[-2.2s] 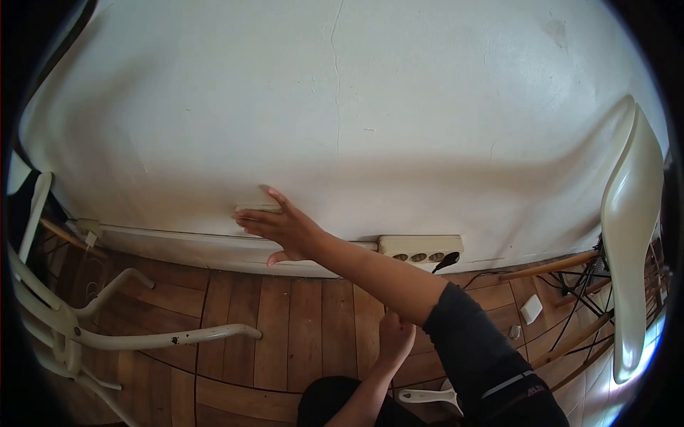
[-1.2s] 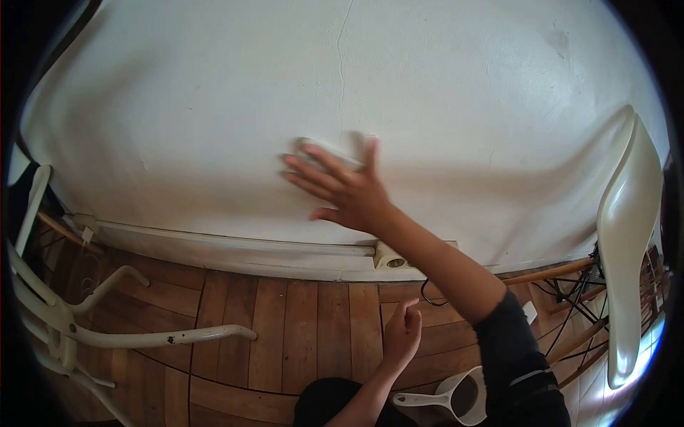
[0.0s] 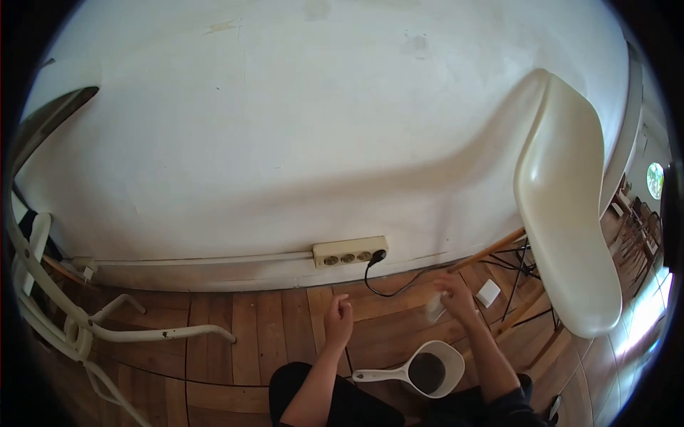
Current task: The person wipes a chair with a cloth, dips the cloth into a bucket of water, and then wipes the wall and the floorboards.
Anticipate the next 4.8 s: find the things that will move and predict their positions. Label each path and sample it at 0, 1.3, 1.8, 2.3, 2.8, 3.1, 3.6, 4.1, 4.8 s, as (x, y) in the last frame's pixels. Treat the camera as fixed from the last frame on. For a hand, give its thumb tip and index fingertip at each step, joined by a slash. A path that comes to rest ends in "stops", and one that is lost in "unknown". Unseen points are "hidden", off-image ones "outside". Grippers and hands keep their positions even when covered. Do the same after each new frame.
small white cleaning sponge: (435, 307) (418, 367) (423, 369) (428, 364) hidden hidden hidden hidden hidden
white plastic water dipper: (433, 369) (428, 366) (427, 368) (427, 367) (425, 363) (424, 360) (403, 354) (370, 331) (360, 327)
left hand: (348, 302)/(348, 295) (406, 388)/(402, 368) (405, 387)/(402, 365) (404, 386)/(402, 366) (398, 378)/(398, 357) (397, 373)/(398, 350) (379, 363)/(373, 351) (346, 345)/(340, 331) (339, 326)/(322, 314)
right hand: (442, 292)/(439, 279) (415, 376)/(414, 359) (431, 357)/(426, 349) (420, 356)/(426, 352) (427, 348)/(424, 360) (423, 341)/(420, 351) (416, 322)/(408, 332) (371, 304)/(366, 317) (349, 304)/(347, 319)

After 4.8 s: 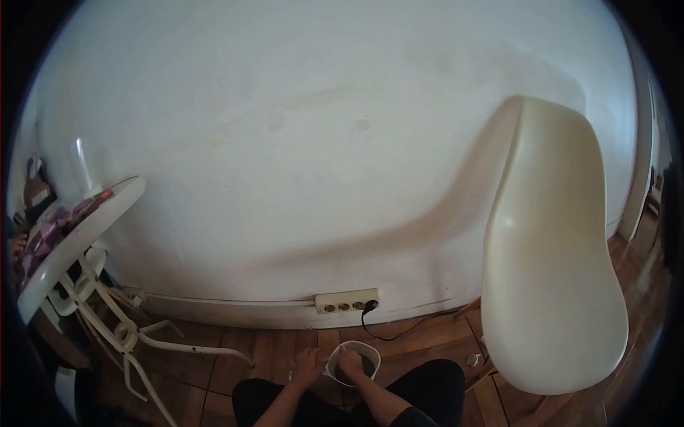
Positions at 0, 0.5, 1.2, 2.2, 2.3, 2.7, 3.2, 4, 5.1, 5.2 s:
small white cleaning sponge: hidden hidden (334, 276) (258, 107) (275, 107) (295, 104) (316, 105) (321, 126) (328, 84) (324, 78)
left hand: (329, 360)/(319, 350) (334, 364)/(329, 357) (320, 340)/(319, 335) (327, 341)/(325, 336) stops
right hand: (341, 344)/(343, 357) (344, 346)/(345, 360) (334, 273)/(333, 257) (262, 146)/(253, 111) (280, 148)/(272, 112) (291, 141)/(287, 105) (304, 133)/(307, 99) (308, 154)/(314, 113) (310, 111)/(321, 75) (303, 103)/(317, 68)

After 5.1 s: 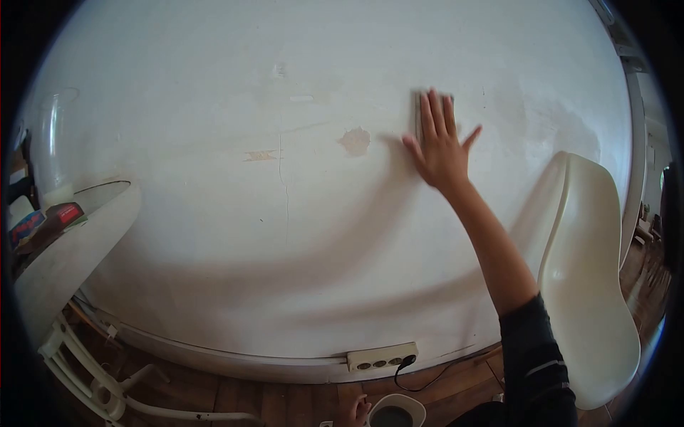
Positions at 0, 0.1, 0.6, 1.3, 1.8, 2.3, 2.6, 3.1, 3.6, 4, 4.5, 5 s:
small white cleaning sponge: (434, 113) (432, 104) (399, 107) (377, 138) (273, 115) (345, 126) (234, 126) (349, 126) (230, 125) (417, 119) (351, 111) (302, 124)
right hand: (402, 140)/(425, 100) (397, 128)/(423, 90) (365, 138)/(385, 94) (365, 181)/(366, 131) (268, 169)/(259, 119) (335, 179)/(324, 133) (236, 177)/(222, 137) (334, 172)/(329, 127) (227, 174)/(220, 132) (409, 145)/(409, 110) (337, 156)/(339, 105) (303, 160)/(290, 127)

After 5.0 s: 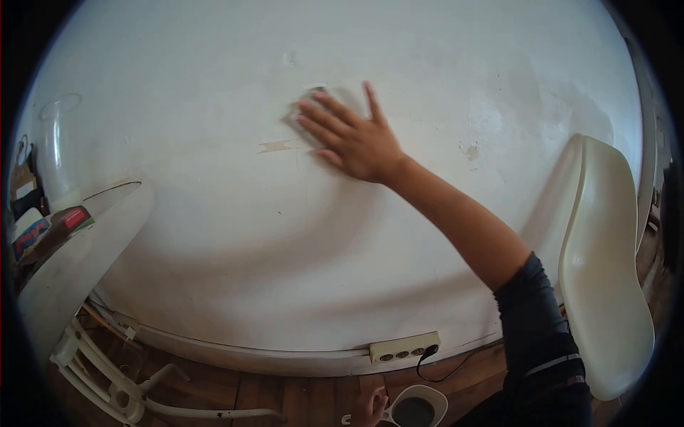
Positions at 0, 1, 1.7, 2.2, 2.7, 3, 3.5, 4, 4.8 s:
small white cleaning sponge: (316, 112) (482, 223) (430, 302) (439, 127) (413, 312) (390, 165) (365, 297) (328, 127) (315, 269)
left hand: (387, 396)/(383, 387) (392, 407)/(391, 399) (392, 402)/(388, 394) (394, 400)/(390, 391) (392, 399)/(388, 391) (394, 398)/(390, 390) (393, 398)/(388, 389) (390, 397)/(386, 388) (379, 392)/(376, 385)
right hand: (320, 149)/(305, 116) (458, 238)/(475, 205) (409, 322)/(417, 292) (399, 154)/(425, 111) (394, 330)/(400, 301) (355, 196)/(370, 151) (346, 320)/(348, 288) (290, 169)/(308, 121) (302, 292)/(300, 259)

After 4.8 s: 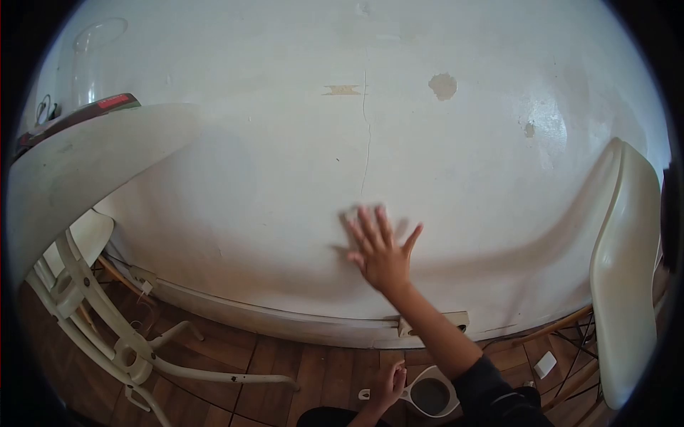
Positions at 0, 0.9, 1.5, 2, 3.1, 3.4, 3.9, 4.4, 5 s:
small white cleaning sponge: (363, 226) (340, 229) (311, 256) (353, 87) (270, 136) (248, 218) (303, 283) (238, 255) (319, 265)
left hand: (405, 368)/(403, 360) (399, 367)/(397, 359) (399, 368)/(397, 359) (400, 366)/(400, 358) (403, 366)/(400, 355) (387, 362)/(383, 351) (376, 360)/(373, 352) (357, 357)/(362, 350) (361, 357)/(366, 349)
right hand: (346, 250)/(350, 213) (331, 260)/(323, 225) (321, 291)/(299, 260) (333, 123)/(331, 85) (269, 162)/(255, 133) (257, 251)/(239, 226) (315, 300)/(292, 287) (252, 283)/(228, 260) (327, 290)/(302, 271)

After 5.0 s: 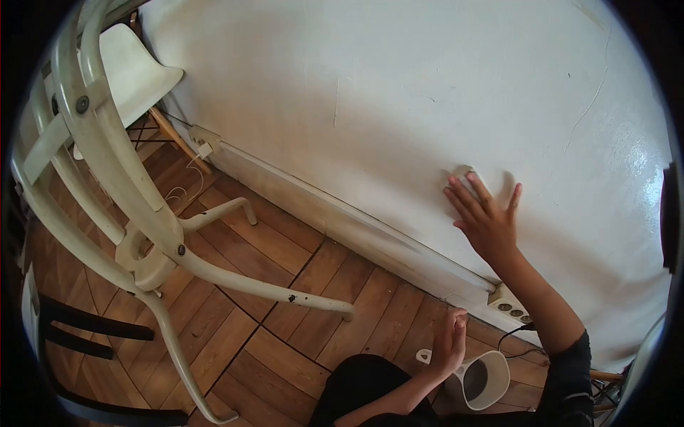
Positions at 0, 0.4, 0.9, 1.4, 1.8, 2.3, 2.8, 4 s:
small white cleaning sponge: (464, 186) (367, 132) (471, 256) (352, 194) (457, 249) (463, 271) (351, 214) (455, 278)
left hand: (459, 318)/(463, 309) (450, 313)/(454, 307) (454, 315)/(459, 307) (433, 306)/(444, 302) (436, 306)/(447, 302) (433, 305)/(446, 301) (376, 305)/(391, 293) (392, 306)/(404, 289)
right hand: (455, 220)/(445, 184) (371, 177)/(354, 136) (476, 286)/(461, 255) (365, 229)/(348, 199) (463, 270)/(448, 251) (461, 292)/(451, 271) (356, 230)/(342, 212) (455, 291)/(453, 268)

